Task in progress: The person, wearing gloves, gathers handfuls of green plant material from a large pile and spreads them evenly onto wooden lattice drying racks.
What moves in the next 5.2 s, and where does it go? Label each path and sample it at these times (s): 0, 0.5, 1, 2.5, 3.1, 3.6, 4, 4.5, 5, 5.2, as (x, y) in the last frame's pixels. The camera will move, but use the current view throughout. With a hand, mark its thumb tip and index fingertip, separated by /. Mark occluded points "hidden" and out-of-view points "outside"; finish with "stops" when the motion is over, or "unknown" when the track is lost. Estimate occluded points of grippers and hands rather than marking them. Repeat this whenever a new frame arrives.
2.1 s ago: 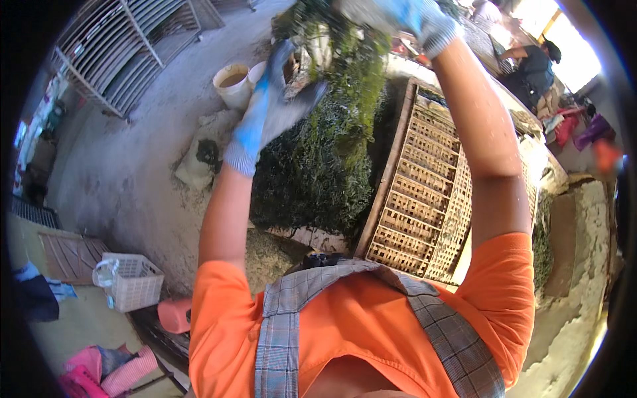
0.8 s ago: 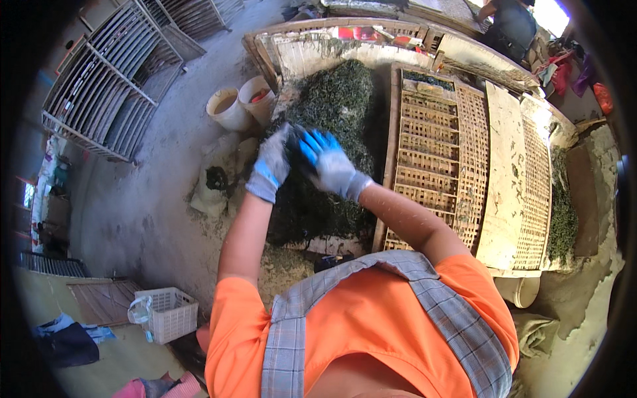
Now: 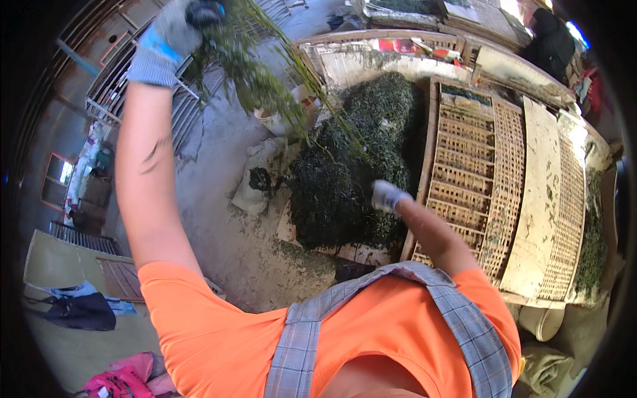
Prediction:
long bunch of green seaweed: (244, 65) (253, 121) (309, 138) (448, 98) (455, 128) (456, 130) (458, 125) (440, 124) stops
left hand: (198, 16)/outside (198, 64)/(216, 61) (291, 111)/(303, 108) (442, 59)/(452, 57) (440, 124)/(439, 127) (428, 115)/(423, 110) (448, 136)/(451, 124) (389, 105)/(387, 99) (359, 114)/(353, 108) (345, 99)/(349, 94)
right hand: (374, 204)/(375, 207) (335, 164)/(335, 163) (302, 129)/(302, 126) (462, 121)/(449, 125) (485, 120)/(481, 114) (488, 130)/(488, 131) (479, 115)/(480, 110) (457, 128)/(462, 129) stops

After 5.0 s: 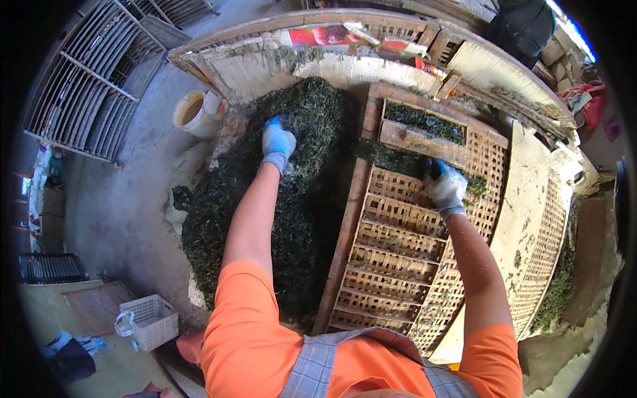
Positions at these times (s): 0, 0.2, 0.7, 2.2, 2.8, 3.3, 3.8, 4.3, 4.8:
wooden press block: (423, 143) (423, 143) (423, 143) (423, 143) (423, 143) (423, 143) (423, 143) (412, 141) (396, 155)
long bunch of green seaweed: (400, 161) (400, 161) (400, 161) (400, 161) (400, 161) (446, 173) (426, 165) stops
small clump of green seaweed: hidden (266, 106) outside hidden hidden hidden hidden hidden hidden
left hand: (288, 130)/(282, 119) (265, 113)/(271, 105) (358, 7)/outside (360, 155)/(369, 133) (396, 161)/(395, 151) (444, 175)/(446, 164) (390, 149)/(387, 132) (392, 178)/(389, 164) (365, 193)/(358, 174)
right hand: (425, 169)/(433, 165) (427, 173)/(435, 170) (429, 131)/(422, 114) (382, 179)/(380, 159) (412, 189)/(432, 170) (407, 190)/(411, 181) (437, 176)/(435, 164) (431, 151)/(435, 134) (416, 159)/(417, 157)

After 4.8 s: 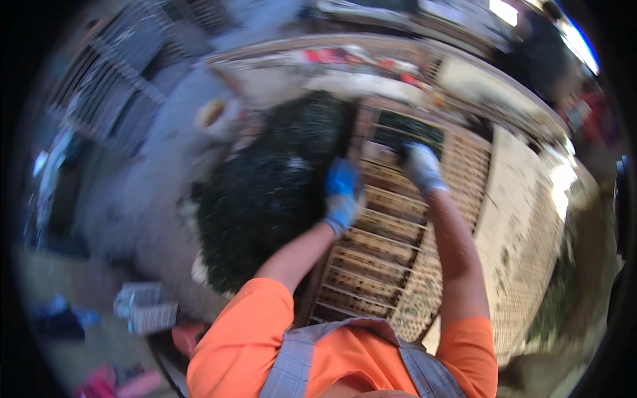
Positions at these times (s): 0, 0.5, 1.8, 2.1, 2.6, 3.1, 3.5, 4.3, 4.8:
wooden press block: (384, 155) (355, 161) (404, 165) stops
long bunch of green seaweed: hidden hidden (124, 247) (209, 159) (154, 199) (115, 193) (219, 182) (101, 161) (125, 169)
left hand: (354, 185)/(349, 167) (348, 294)/(342, 268) (106, 180)/(114, 146) (226, 231)/(245, 208) (102, 138)/(110, 113) (69, 105)/(85, 83) (209, 187)/(218, 177) unknown
right hand: (400, 158)/(402, 156) (350, 169)/(355, 148) (47, 128)/(52, 121) (181, 98)/(189, 93) (173, 196)/(159, 154) (264, 234)/(267, 223) (186, 124)/(194, 115) (266, 256)/(272, 246) (194, 194)/(207, 180)

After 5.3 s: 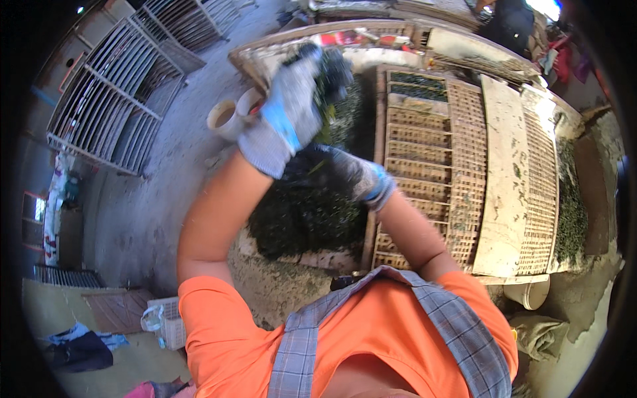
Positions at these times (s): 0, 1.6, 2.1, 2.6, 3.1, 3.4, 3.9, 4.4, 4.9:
long bunch of green seaweed: (323, 114) (432, 117) (432, 117) (420, 124) (410, 129) stops
small clump of green seaweed: hidden hidden hidden hidden hidden hidden (297, 102) (297, 80) (420, 36)
left hand: (317, 50)/(338, 57) (384, 126)/(377, 112) (446, 154)/(446, 147) (342, 102)/(342, 102) (411, 137)/(415, 124) (362, 89)/(354, 91) (311, 102)/(308, 96) (285, 69)/(292, 65) (409, 39)/(415, 29)
right hand: (343, 155)/(320, 131) (504, 164)/(508, 151) (460, 152)/(458, 148) (466, 133)/(464, 130) (474, 107)/(476, 108) (426, 132)/(431, 131) (426, 135)/(431, 131) (424, 138)/(429, 131) (442, 75)/(433, 69)

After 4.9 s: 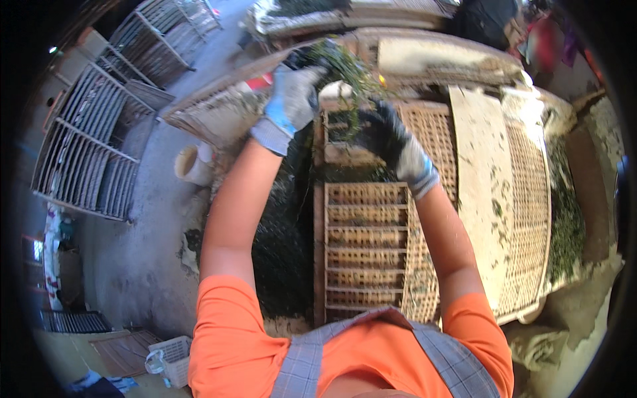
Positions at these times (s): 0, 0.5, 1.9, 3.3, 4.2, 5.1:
small clump of green seaweed: (340, 70) (369, 168) hidden hidden hidden hidden
thin tuft of green seaweed: hidden hidden (277, 138) (241, 100) hidden hidden
left hand: (325, 79)/(331, 61) (334, 184)/(339, 168) (360, 191)/(359, 170) (363, 191)/(362, 170) (364, 188)/(370, 169) (414, 190)/(423, 160)
right hand: (381, 118)/(369, 109) (392, 175)/(390, 158) (279, 142)/(278, 136) (262, 95)/(249, 93) (429, 162)/(426, 142) (365, 184)/(367, 176)

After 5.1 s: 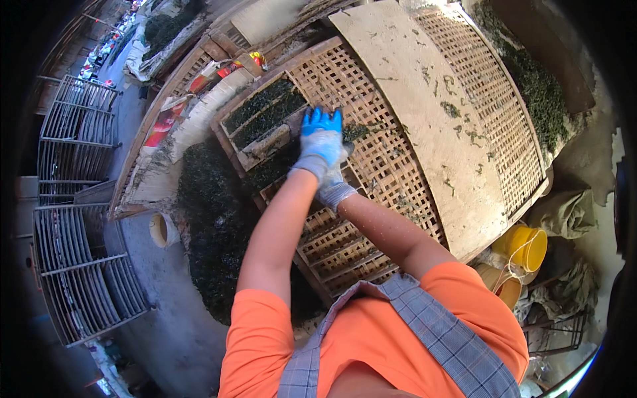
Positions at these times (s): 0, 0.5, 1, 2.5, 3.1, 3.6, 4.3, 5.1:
long bunch of green seaweed: (279, 167) (307, 142) (276, 167) (276, 167) (267, 174) (272, 170) (262, 176) (262, 176)
left hand: (346, 143)/(338, 109) (303, 163)/(313, 146) (271, 183)/(261, 166) (265, 216)/(237, 202) (256, 181)/(254, 178) (271, 179)/(247, 176) (228, 308)/(215, 312) (239, 200)/(222, 196)
right hand: (299, 165)/(299, 155) (308, 170)/(311, 149) (295, 171)/(293, 154) (299, 132)/(287, 127) (280, 162)/(267, 157) (300, 162)/(295, 163) (282, 166)/(269, 164) (252, 145)/(256, 132)

